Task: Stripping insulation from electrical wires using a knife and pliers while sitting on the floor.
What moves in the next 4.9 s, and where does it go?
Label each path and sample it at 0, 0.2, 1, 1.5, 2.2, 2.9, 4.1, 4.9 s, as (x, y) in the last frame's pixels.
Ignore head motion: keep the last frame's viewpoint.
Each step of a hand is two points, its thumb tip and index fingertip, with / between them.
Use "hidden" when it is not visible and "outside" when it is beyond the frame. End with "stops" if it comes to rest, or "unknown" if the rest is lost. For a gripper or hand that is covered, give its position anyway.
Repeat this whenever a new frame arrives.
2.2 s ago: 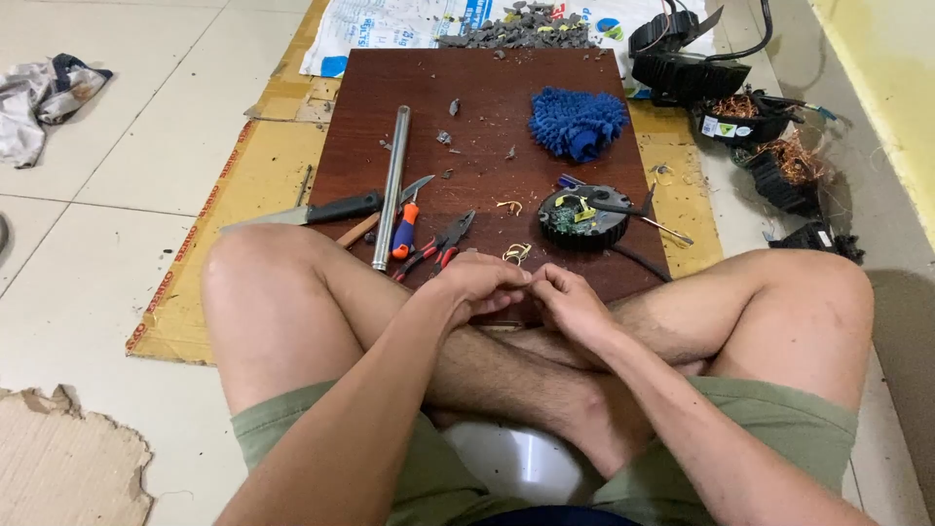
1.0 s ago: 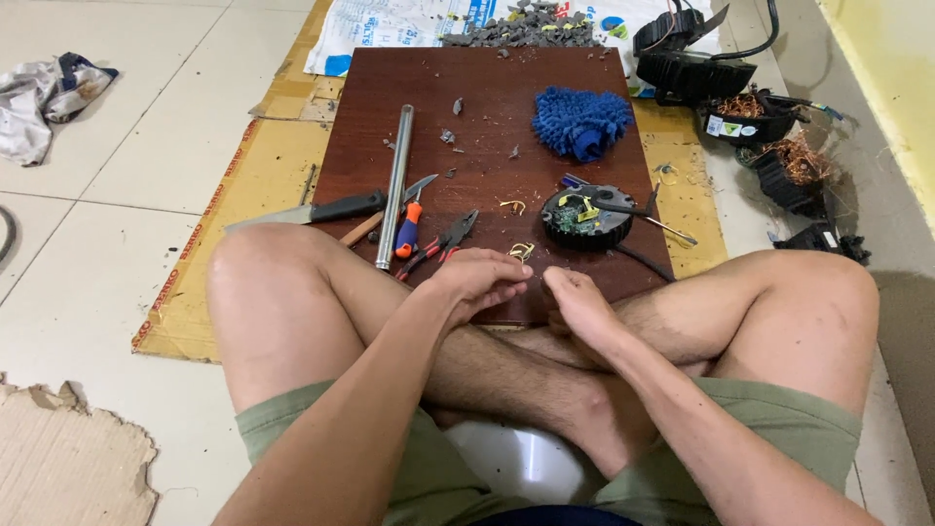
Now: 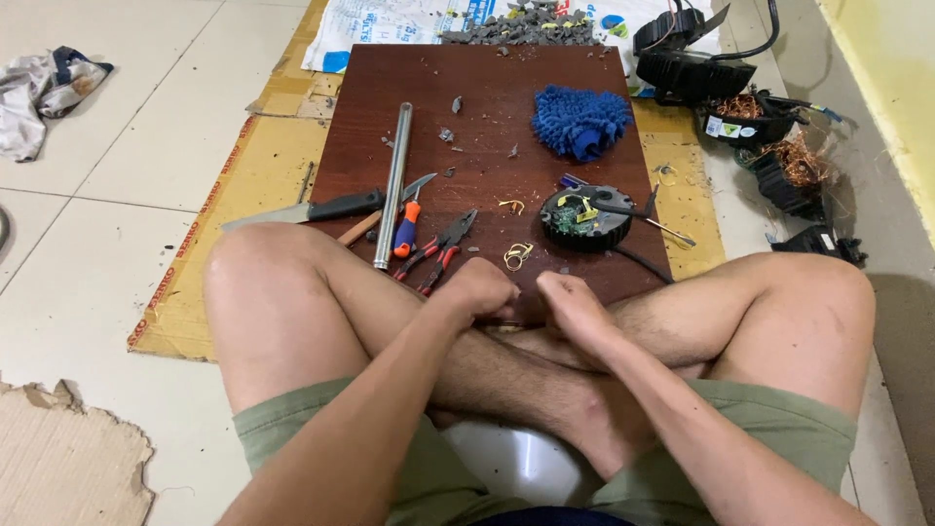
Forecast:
small grey component wound with copper wire: (519, 288) (517, 291) (518, 291) (522, 282) (525, 299) (529, 307) (525, 291) (514, 281)
left hand: (513, 300)/(513, 295) (507, 282)/(514, 282) (520, 296)/(508, 280) (507, 266)/(520, 279) (515, 300)/(520, 310) (520, 310)/(521, 321) (524, 292)/(521, 289) (504, 267)/(506, 273)
right hand: (542, 291)/(544, 314) (523, 300)/(526, 324) (524, 284)/(523, 304) (529, 288)/(531, 303) (542, 279)/(544, 288) (548, 263)/(549, 266) (539, 287)/(499, 244) (528, 292)/(525, 310)

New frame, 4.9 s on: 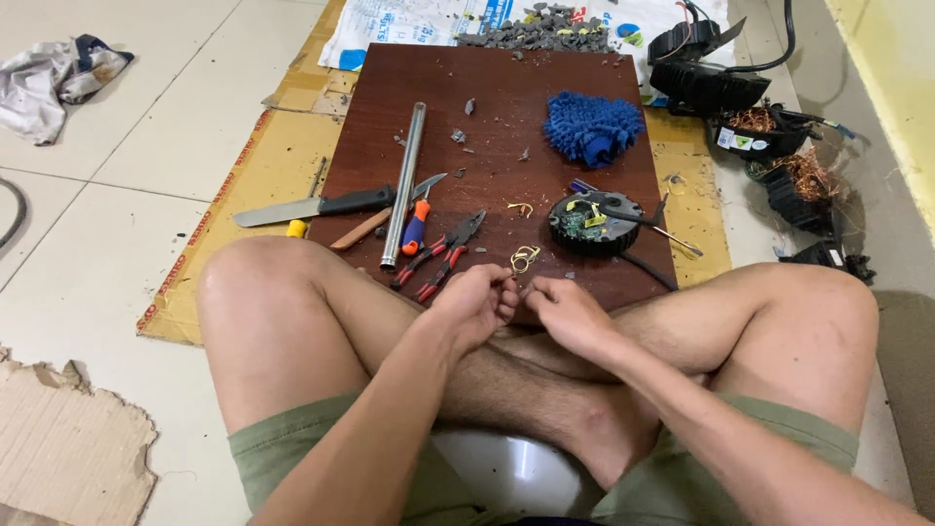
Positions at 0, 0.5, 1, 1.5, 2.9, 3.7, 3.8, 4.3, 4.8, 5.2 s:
left hand: (509, 272)/(511, 279) (510, 275)/(514, 287) (517, 284)/(518, 300) (522, 282)/(524, 283) (515, 281)/(517, 288) (519, 289)/(521, 300) (506, 277)/(509, 288) (523, 288)/(524, 288) (517, 287)/(523, 292) (507, 280)/(507, 289)
right hand: (532, 298)/(528, 316) (529, 299)/(521, 307) (541, 269)/(539, 282) (559, 266)/(555, 247) (532, 299)/(533, 308) (539, 283)/(535, 296) (529, 301)/(524, 313) (533, 290)/(526, 313) (541, 305)/(535, 328) (534, 319)/(536, 339)

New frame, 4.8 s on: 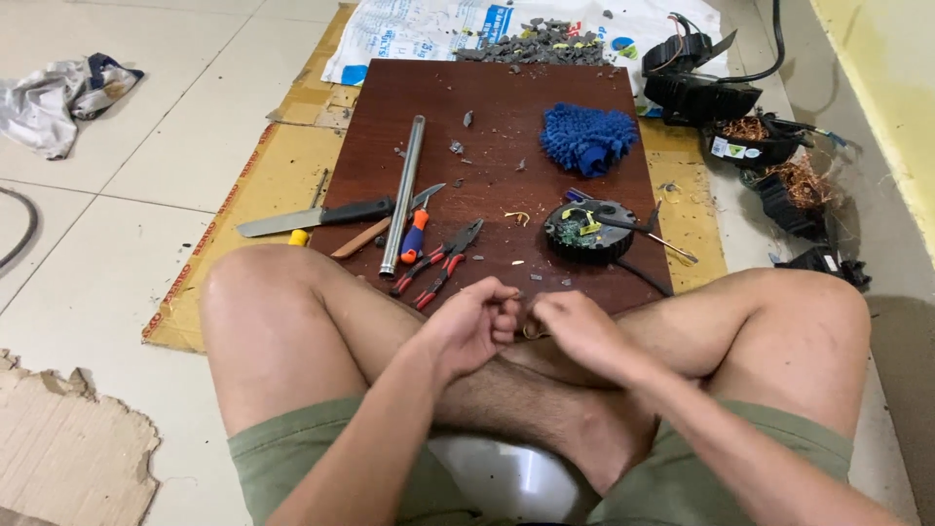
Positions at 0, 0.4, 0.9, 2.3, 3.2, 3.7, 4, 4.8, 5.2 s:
small grey component wound with copper wire: (522, 298) (512, 291) hidden (532, 317) (527, 297) (519, 294) (519, 293) (512, 290) (533, 303)
left hand: (512, 292)/(518, 297) (503, 285)/(502, 294) (501, 282)/(502, 287) (530, 317)/(523, 323) (526, 309)/(524, 310) (511, 290)/(507, 289) (511, 289)/(511, 288) (501, 276)/(515, 286) (528, 305)/(521, 301)
right hand: (536, 309)/(530, 332) (529, 324)/(532, 343) (548, 318)/(552, 324) (545, 287)/(538, 308) (533, 296)/(542, 307) (528, 306)/(542, 323) (532, 306)/(529, 324) (518, 297)/(538, 327) (550, 285)/(553, 306)

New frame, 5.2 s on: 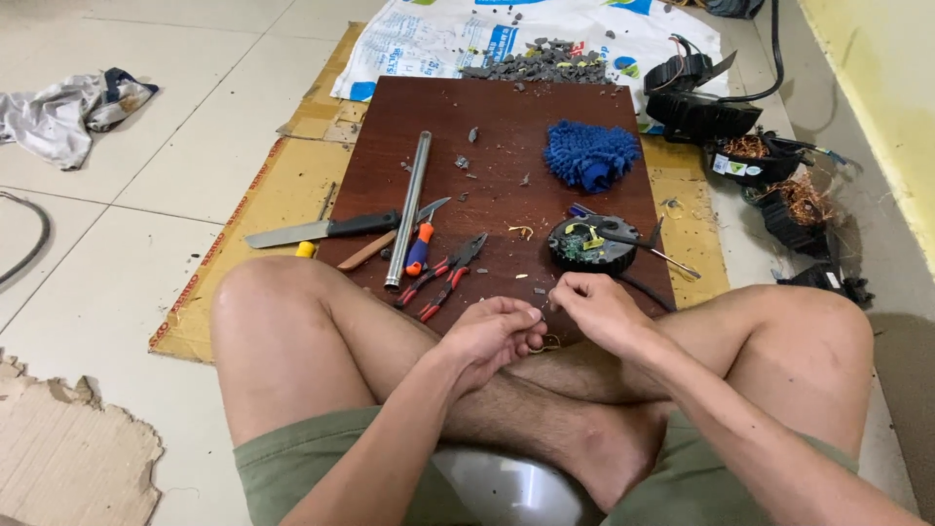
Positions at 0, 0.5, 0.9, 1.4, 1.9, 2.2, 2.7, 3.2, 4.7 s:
small grey component wound with copper wire: (541, 311) (516, 290) (517, 298) (525, 299) (528, 305) (533, 305) (533, 310) (526, 294) (535, 306)
left hand: (535, 314)/(528, 309) (509, 283)/(513, 291) (511, 290)/(516, 310) (519, 298)/(523, 299) (519, 300)/(522, 303) (526, 299)/(532, 301) (526, 306)/(529, 315) (518, 293)/(519, 292) (527, 296)/(527, 310)
right hand: (557, 293)/(560, 314) (540, 323)/(552, 342) (547, 301)/(542, 312) (532, 303)/(521, 315) (539, 311)/(531, 326) (550, 303)/(539, 321) (542, 298)/(538, 307) (544, 284)/(538, 260) (556, 309)/(550, 324)

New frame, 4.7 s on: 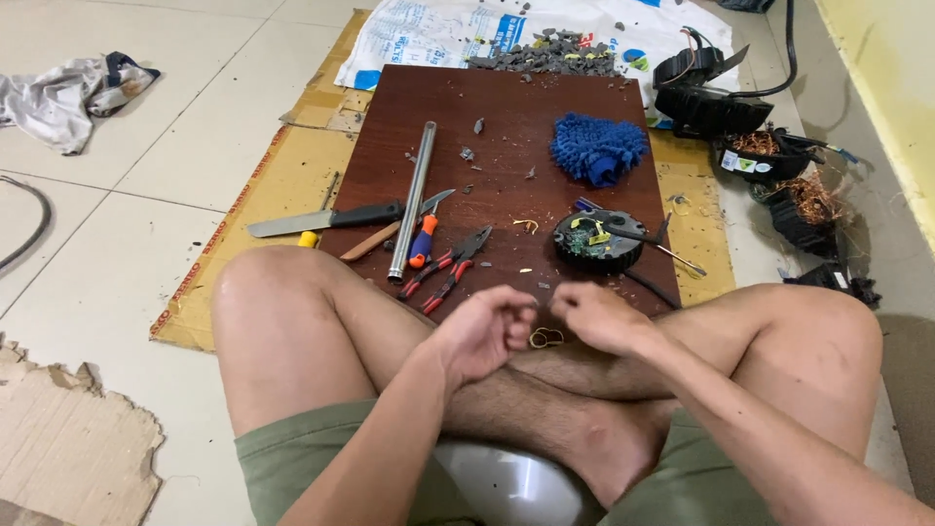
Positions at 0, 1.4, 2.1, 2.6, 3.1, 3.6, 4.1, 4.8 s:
small grey component wound with copper wire: (538, 302) (534, 301) (531, 296) (528, 292) (531, 298) (515, 281) (545, 308) (534, 295)
left hand: (531, 292)/(531, 307) (523, 292)/(524, 305) (518, 306)/(521, 314) (524, 292)/(522, 291) (522, 291)/(525, 300) (510, 278)/(508, 284) (547, 318)/(540, 316) (533, 305)/(532, 307)
right hand: (559, 305)/(553, 321) (556, 307)/(545, 318) (549, 292)/(547, 295) (554, 287)/(531, 267) (545, 309)/(534, 313) (548, 312)/(560, 328) (549, 299)/(554, 327) (543, 292)/(542, 310)

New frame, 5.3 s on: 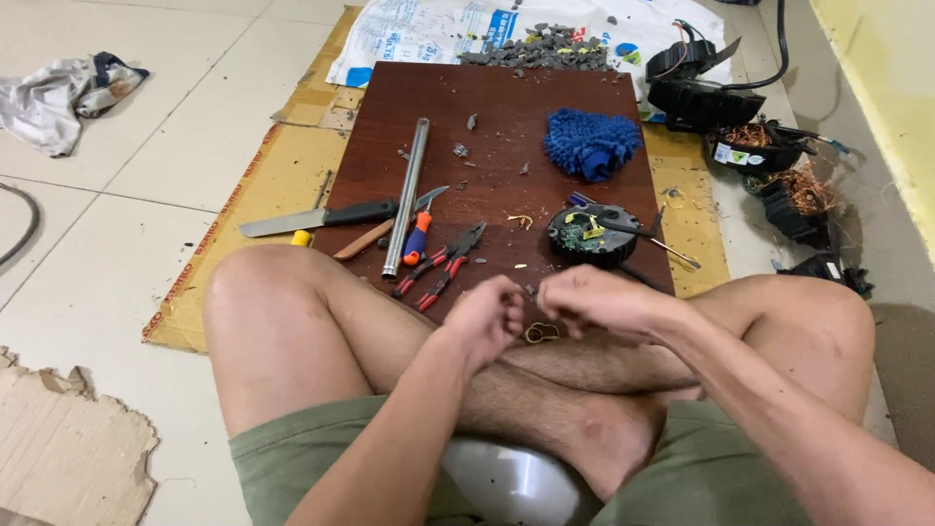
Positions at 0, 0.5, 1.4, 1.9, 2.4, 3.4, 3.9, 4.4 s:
small grey component wound with copper wire: (526, 289) (528, 288) (533, 287) (541, 293) (540, 292) (544, 299) (540, 304) (533, 291)
left hand: (519, 288)/(514, 291) (533, 301)/(537, 311) (528, 286)/(522, 291) (554, 315)/(547, 296) (537, 302)/(543, 301) (537, 297)/(541, 296) (541, 315)/(544, 310) (525, 290)/(525, 283)
right hand: (542, 301)/(554, 320) (522, 284)/(513, 240) (545, 284)/(531, 296) (540, 282)/(539, 300) (552, 288)/(554, 301) (559, 299)/(561, 318) (557, 299)/(543, 307) (538, 306)/(534, 322)

